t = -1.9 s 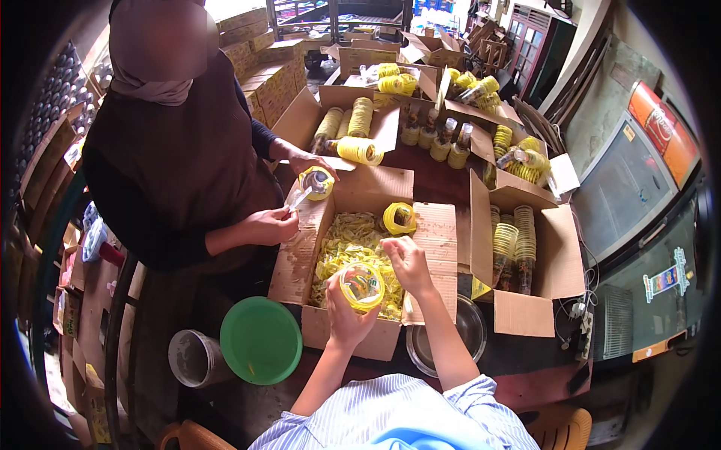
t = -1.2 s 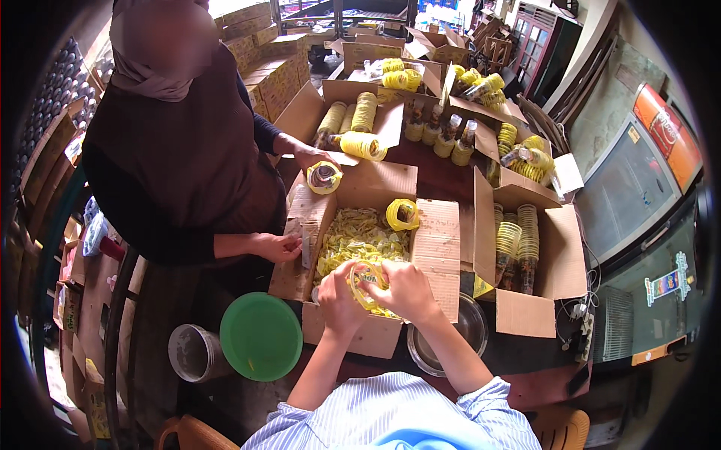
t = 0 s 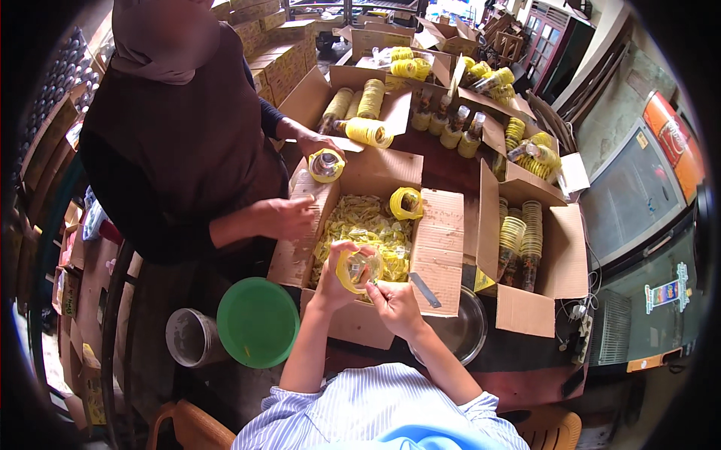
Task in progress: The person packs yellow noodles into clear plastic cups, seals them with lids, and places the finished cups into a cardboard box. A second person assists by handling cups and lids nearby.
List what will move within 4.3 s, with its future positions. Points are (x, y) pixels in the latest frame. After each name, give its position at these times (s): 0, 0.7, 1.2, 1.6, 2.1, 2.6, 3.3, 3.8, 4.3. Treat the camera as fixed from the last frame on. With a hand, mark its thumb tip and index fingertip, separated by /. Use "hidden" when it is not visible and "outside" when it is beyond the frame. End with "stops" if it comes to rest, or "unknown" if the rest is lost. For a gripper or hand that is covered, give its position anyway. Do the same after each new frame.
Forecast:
clear plastic cup with yellow rim: (358, 270) (367, 273) (370, 278) (368, 273) (364, 274) (319, 251) (351, 254) (363, 278) (359, 283)
left hand: (371, 273)/(353, 250) (379, 283)/(365, 256) (373, 277)/(369, 251) (372, 274)/(359, 252) (370, 264)/(355, 258) (330, 246)/(313, 240) (371, 263)/(347, 232) (379, 304)/(383, 263) (376, 299)/(383, 262)
right hand: (367, 288)/(374, 301) (384, 301)/(391, 305) (390, 290)/(398, 293) (375, 276)/(384, 285) (367, 282)/(373, 292) (391, 286)/(394, 291) (366, 287)/(377, 259) (355, 298)/(372, 295) (371, 300)/(371, 294)

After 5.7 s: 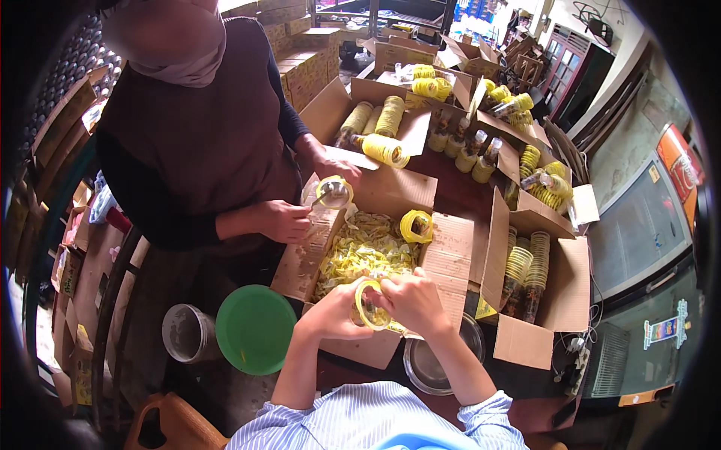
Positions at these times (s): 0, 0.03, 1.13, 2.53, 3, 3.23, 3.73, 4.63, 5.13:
clear plastic cup with yellow rim: (371, 305) (370, 305) (358, 291) (362, 284) (368, 285) (367, 280) (378, 296) (353, 292) (359, 294)
left hand: (374, 331)/(379, 286) (374, 332)/(379, 288) (370, 302)/(364, 268) (378, 284)/(351, 276) (384, 293)/(361, 268) (383, 293)/(356, 276) (385, 311)/(385, 275) (366, 298)/(340, 265) (376, 305)/(349, 267)
right hand: (374, 294)/(390, 294) (375, 295)/(389, 297) (369, 304)/(378, 316) (366, 297)/(361, 309) (367, 300)/(369, 317) (382, 289)/(382, 303) (384, 281)/(393, 282) (397, 258)/(397, 254) (377, 282)/(376, 279)

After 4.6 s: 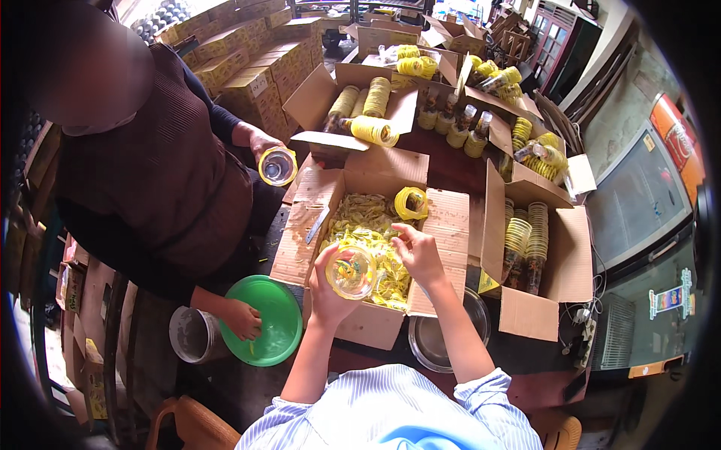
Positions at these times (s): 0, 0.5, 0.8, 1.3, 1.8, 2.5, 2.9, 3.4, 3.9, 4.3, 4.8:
clear plastic cup with yellow rim: (350, 272) (356, 274) (366, 282) (372, 281) (366, 269) (360, 259) (369, 267) (367, 270) (369, 263) (369, 254) (369, 239)
left hand: (365, 278)/(335, 246) (375, 284)/(344, 247) (385, 300)/(366, 249) (379, 291)/(362, 249) (379, 271)/(359, 242) (382, 276)/(365, 237) (382, 271)/(356, 244) (382, 267)/(356, 254) (384, 271)/(366, 243) (382, 267)/(367, 234) (390, 255)/(365, 215)
right hand: (392, 236)/(392, 231) (374, 260)/(372, 258) (374, 262)/(374, 260) (375, 269)/(385, 268) (381, 274)/(390, 283) (379, 273)/(386, 284) (386, 268)/(394, 287) (376, 279)/(379, 291) (373, 279)/(382, 296) (379, 292)/(388, 304) (400, 262)/(404, 254)

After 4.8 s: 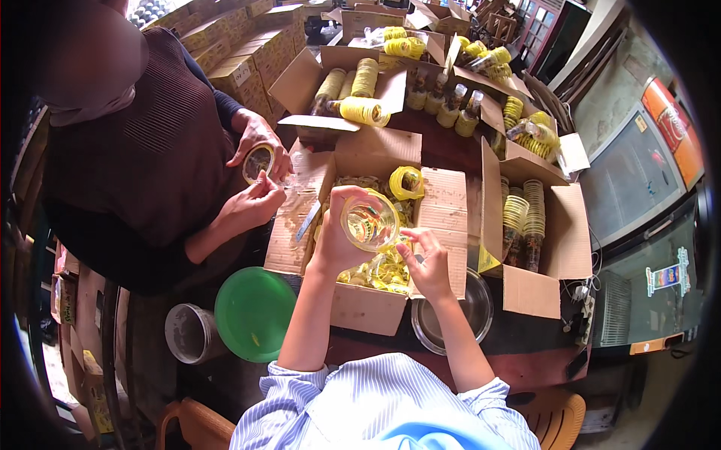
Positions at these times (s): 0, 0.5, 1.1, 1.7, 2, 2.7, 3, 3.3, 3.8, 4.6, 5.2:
clear plastic cup with yellow rim: (368, 220) (349, 228) (354, 269) (360, 284) (331, 257) (367, 274) (362, 272) (357, 270) (354, 275) (370, 304) (372, 298)
flat metal cutter blade: (431, 272) (431, 272) (431, 272) (431, 272) (431, 272) (431, 272) (431, 272) (431, 272) (429, 271) (475, 285) (474, 286)
left hand: (391, 236)/(363, 195) (373, 246)/(342, 204) (368, 293)/(336, 256) (384, 295)/(363, 252) (360, 261)/(326, 229) (379, 273)/(360, 246) (383, 278)/(352, 240) (377, 283)/(346, 239) (373, 293)/(344, 248) (385, 327)/(357, 281) (383, 321)/(363, 275)
right hand: (401, 243)/(404, 235) (447, 239)/(444, 227) (421, 272)/(419, 265) (386, 275)/(391, 276) (385, 277)/(388, 277) (387, 266)/(395, 265) (387, 263)/(386, 256) (434, 264)/(442, 255) (438, 281)/(474, 260) (476, 305)/(475, 297) (462, 301)/(461, 300)

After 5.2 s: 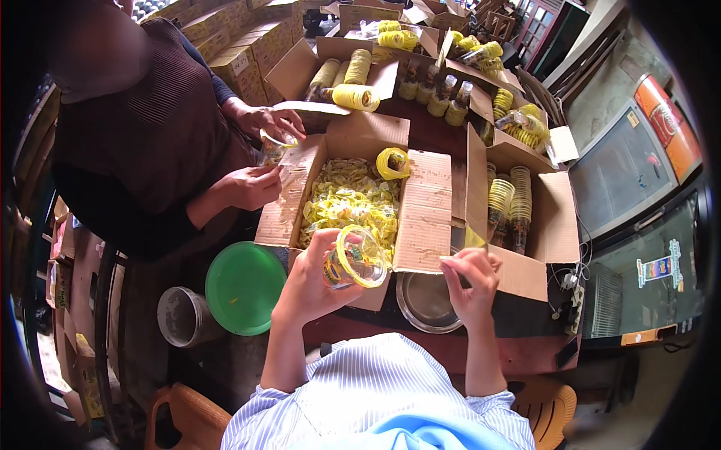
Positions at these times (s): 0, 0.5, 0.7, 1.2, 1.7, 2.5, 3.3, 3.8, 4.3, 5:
clear plastic cup with yellow rim: (354, 259) (357, 260) (358, 259) (358, 258) (356, 264) (363, 267) (364, 269) (365, 267) (364, 265) (362, 260)
flat metal cutter blade: (454, 253) (415, 266) (410, 266) (400, 265) (410, 267) (412, 274) (428, 243) (426, 247) (423, 246) (420, 241)
left hand: (364, 283)/(345, 235) (371, 283)/(351, 234) (373, 284)/(355, 232) (365, 283)/(358, 235) (366, 293)/(358, 238) (371, 303)/(367, 241) (375, 282)/(365, 236) (376, 277)/(366, 235) (377, 274)/(368, 234) (374, 265)/(371, 232)
right hand: (443, 268)/(441, 265) (443, 279)/(434, 266) (447, 278)/(432, 266) (433, 279)/(420, 265) (435, 276)/(429, 271) (443, 292)/(431, 284) (442, 268)/(441, 261) (442, 273)/(441, 265) (442, 272)/(439, 265) (438, 268)/(436, 262)

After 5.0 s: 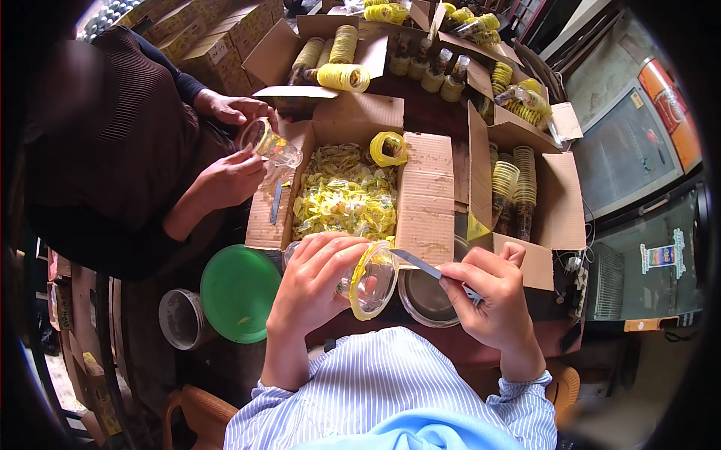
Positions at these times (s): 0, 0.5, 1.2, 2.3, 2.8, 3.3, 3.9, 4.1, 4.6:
flat metal cutter blade: (427, 268) (423, 261) (424, 256) (428, 260) (421, 290) (427, 313) (412, 309) (418, 315) (424, 316)
left hand: (373, 279)/(368, 246) (370, 279)/(365, 246) (370, 276)/(360, 241) (369, 277)/(361, 242) (371, 295)/(362, 225) (374, 304)/(369, 242) (375, 314)/(380, 255) (373, 307)/(377, 252) (371, 307)/(382, 249)
right hand: (446, 283)/(443, 277) (444, 277)/(440, 270) (453, 272)/(443, 265) (451, 271)/(445, 264) (454, 301)/(444, 291) (461, 318)/(452, 313) (445, 319)/(438, 311) (456, 324)/(447, 315) (459, 327)/(451, 314)

